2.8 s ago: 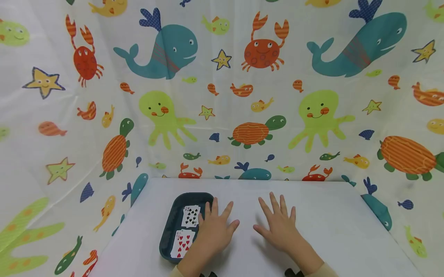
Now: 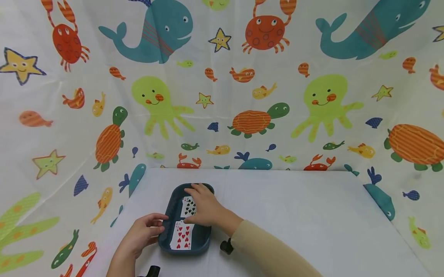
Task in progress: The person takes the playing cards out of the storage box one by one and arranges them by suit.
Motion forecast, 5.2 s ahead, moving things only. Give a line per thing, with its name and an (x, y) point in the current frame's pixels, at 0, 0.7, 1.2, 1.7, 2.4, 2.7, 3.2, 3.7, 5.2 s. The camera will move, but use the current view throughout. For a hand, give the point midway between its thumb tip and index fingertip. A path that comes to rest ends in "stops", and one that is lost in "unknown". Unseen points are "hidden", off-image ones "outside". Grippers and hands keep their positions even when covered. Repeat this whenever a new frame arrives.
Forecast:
ten of spades card: (189, 206) (189, 206) (186, 207) (186, 208) (187, 208) (186, 205) (189, 201) (203, 198) (228, 204)
right hand: (179, 205) (176, 205) (180, 208) (181, 209) (180, 204) (179, 203) (182, 200) (195, 197) (221, 204)

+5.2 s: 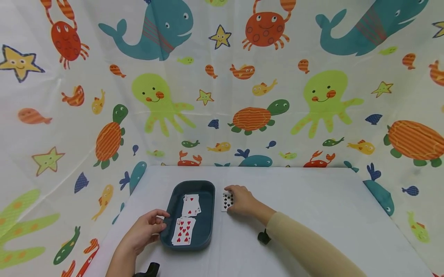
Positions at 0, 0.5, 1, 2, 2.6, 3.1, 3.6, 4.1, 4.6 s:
right hand: (222, 201) (218, 194) (205, 190) (180, 201) (179, 203) stops

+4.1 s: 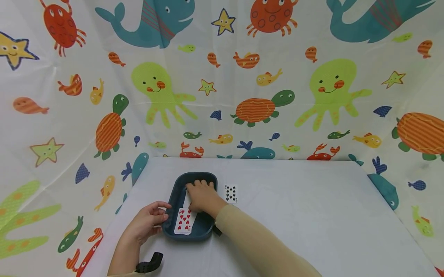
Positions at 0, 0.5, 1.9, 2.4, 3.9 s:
two of hearts card: (188, 199) (188, 199) (187, 196) (186, 194) (213, 186)
right hand: (183, 197) (182, 198) (179, 195) (178, 192) (206, 184)

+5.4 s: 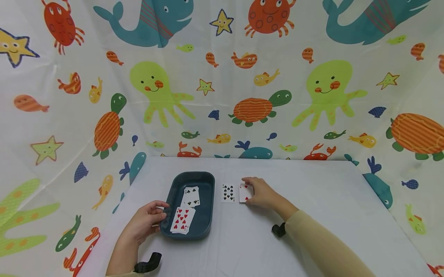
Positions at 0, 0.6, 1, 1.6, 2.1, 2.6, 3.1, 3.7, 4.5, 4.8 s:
right hand: (239, 191) (235, 190) (218, 187) (191, 190) (183, 195) stops

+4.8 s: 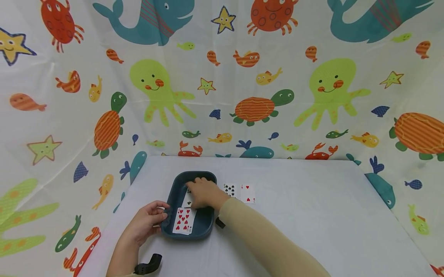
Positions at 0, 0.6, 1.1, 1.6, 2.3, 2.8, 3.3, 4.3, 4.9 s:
four of clubs card: (189, 198) (189, 198) (188, 194) (193, 189) (216, 187) (237, 190) (253, 193) (267, 194) (267, 193)
right hand: (183, 197) (182, 196) (179, 193) (184, 187) (208, 185) (229, 189) (246, 191) (261, 193) (251, 191)

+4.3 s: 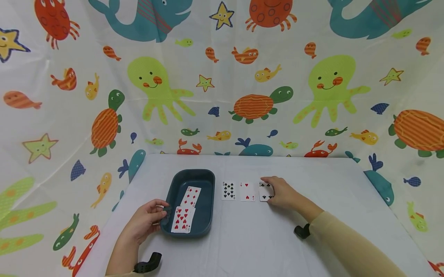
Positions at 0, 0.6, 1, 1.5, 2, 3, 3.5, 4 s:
right hand: (260, 190) (250, 189) (230, 187) (199, 190) (181, 192) (181, 194) (180, 196) (179, 198)

